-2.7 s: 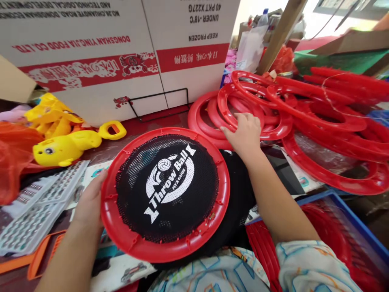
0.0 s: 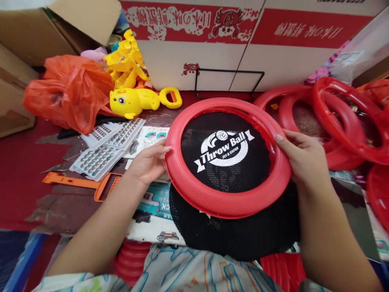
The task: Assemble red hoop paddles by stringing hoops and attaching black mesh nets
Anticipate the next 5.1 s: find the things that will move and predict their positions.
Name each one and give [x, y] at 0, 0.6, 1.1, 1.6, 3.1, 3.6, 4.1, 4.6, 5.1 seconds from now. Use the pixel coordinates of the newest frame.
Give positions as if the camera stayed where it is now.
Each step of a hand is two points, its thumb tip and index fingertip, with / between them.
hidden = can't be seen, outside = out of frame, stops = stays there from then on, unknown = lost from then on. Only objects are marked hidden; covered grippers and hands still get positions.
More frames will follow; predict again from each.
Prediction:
red hoop with black mesh net: [227, 159] [228, 156] [231, 149] [235, 152] [210, 148] [170, 146] [168, 148] [167, 148] [184, 139]
red ribbed cover ring: [227, 156] [229, 158] [231, 149] [235, 153] hidden [209, 122] [190, 129] [189, 132] [189, 133]
left hand: [173, 148]/[174, 139] [180, 149]/[185, 135] [181, 162]/[188, 143] [188, 164]/[194, 151] [201, 181]/[198, 144] [189, 175]/[176, 143] [189, 176]/[176, 145] [190, 176]/[174, 148] [192, 175]/[178, 146]
right hand: [274, 136]/[275, 129] [274, 140]/[276, 136] [279, 135]/[278, 132] [260, 172]/[253, 163] unknown

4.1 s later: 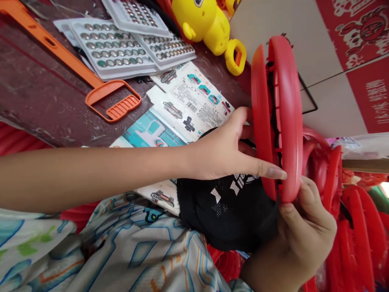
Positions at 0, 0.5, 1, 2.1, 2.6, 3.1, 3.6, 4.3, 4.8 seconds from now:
red hoop with black mesh net: [264, 122] [263, 121] [262, 122] [285, 130] outside [333, 157] [297, 168] [310, 173] [313, 180]
red ribbed cover ring: [286, 118] [282, 121] [280, 121] [285, 130] hidden [329, 159] [294, 170] [306, 175] [310, 182]
left hand: [284, 172]/[273, 126] [283, 173]/[267, 127] [283, 172]/[269, 127] [278, 166]/[269, 136] [285, 139]/[285, 101] [233, 125]/[259, 128] [231, 137]/[260, 140] [257, 167]/[308, 175] [249, 173]/[320, 175]
right hand: [277, 197]/[296, 177] [275, 198]/[292, 178] [273, 196]/[290, 178] [255, 192]/[273, 170] [285, 208]/[315, 187] [349, 205]/outside [306, 203]/[304, 191] [311, 206]/[308, 178] [326, 221]/[314, 189]

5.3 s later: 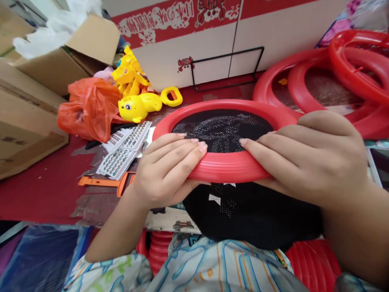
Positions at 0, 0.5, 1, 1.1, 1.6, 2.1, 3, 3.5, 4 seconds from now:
red hoop with black mesh net: [224, 138] [224, 132] [224, 136] [223, 136] [219, 136] [215, 133] [207, 136] [207, 111] [196, 79]
red ribbed cover ring: [224, 141] [225, 135] [224, 139] [223, 138] [219, 139] [215, 136] [207, 139] [207, 108] [194, 79]
left hand: [209, 174]/[207, 149] [190, 152]/[190, 128] [185, 152]/[195, 136] [191, 157]/[199, 139] [208, 169]/[218, 160] [195, 161]/[209, 147] [198, 164]/[214, 149] [157, 128]/[135, 113] [201, 122]/[181, 126]
right hand: [242, 167]/[248, 144] [234, 160]/[240, 142] [229, 165]/[235, 143] [230, 162]/[233, 145] [224, 165]/[223, 151] [227, 160]/[224, 142] [225, 161]/[235, 151] [252, 136]/[268, 123] [218, 163]/[223, 139]

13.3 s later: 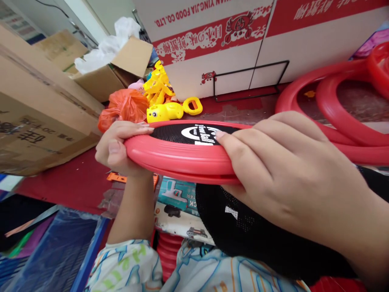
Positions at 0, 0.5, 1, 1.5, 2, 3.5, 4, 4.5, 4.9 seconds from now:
red hoop with black mesh net: [194, 151] [193, 148] [198, 145] [197, 146] [196, 144] [224, 152] [226, 147] [228, 142] [259, 111]
red ribbed cover ring: [194, 149] [193, 146] [198, 143] [197, 144] [195, 135] [224, 149] [226, 142] [228, 136] [261, 100]
left hand: [129, 137]/[150, 133] [121, 131]/[150, 131] [121, 138]/[149, 127] [119, 135]/[152, 126] [122, 129]/[151, 122] unknown
right hand: [217, 175]/[225, 153] [217, 165]/[223, 127] [232, 153]/[231, 129] [232, 155]/[234, 134] [219, 145]/[247, 59] [232, 150]/[228, 107] unknown

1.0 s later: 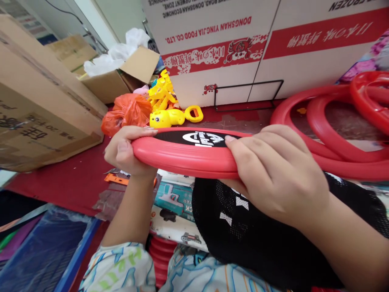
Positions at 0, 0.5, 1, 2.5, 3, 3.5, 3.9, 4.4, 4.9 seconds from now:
red hoop with black mesh net: [198, 152] [197, 153] [196, 151] [221, 160] [222, 156] [224, 152] [249, 129] [225, 156] [219, 152]
red ribbed cover ring: [198, 150] [197, 151] [195, 143] [221, 157] [223, 151] [225, 146] [251, 121] [225, 152] [220, 153]
left hand: [126, 141]/[153, 133] [126, 139]/[156, 132] [129, 133]/[155, 128] unknown
right hand: [228, 161]/[227, 140] [227, 163]/[229, 145] [217, 154]/[242, 88] [228, 158]/[225, 122] [260, 201]/[245, 82] [249, 182]/[240, 114] [288, 157]/[275, 96] [252, 164]/[245, 130] [238, 174]/[236, 134]

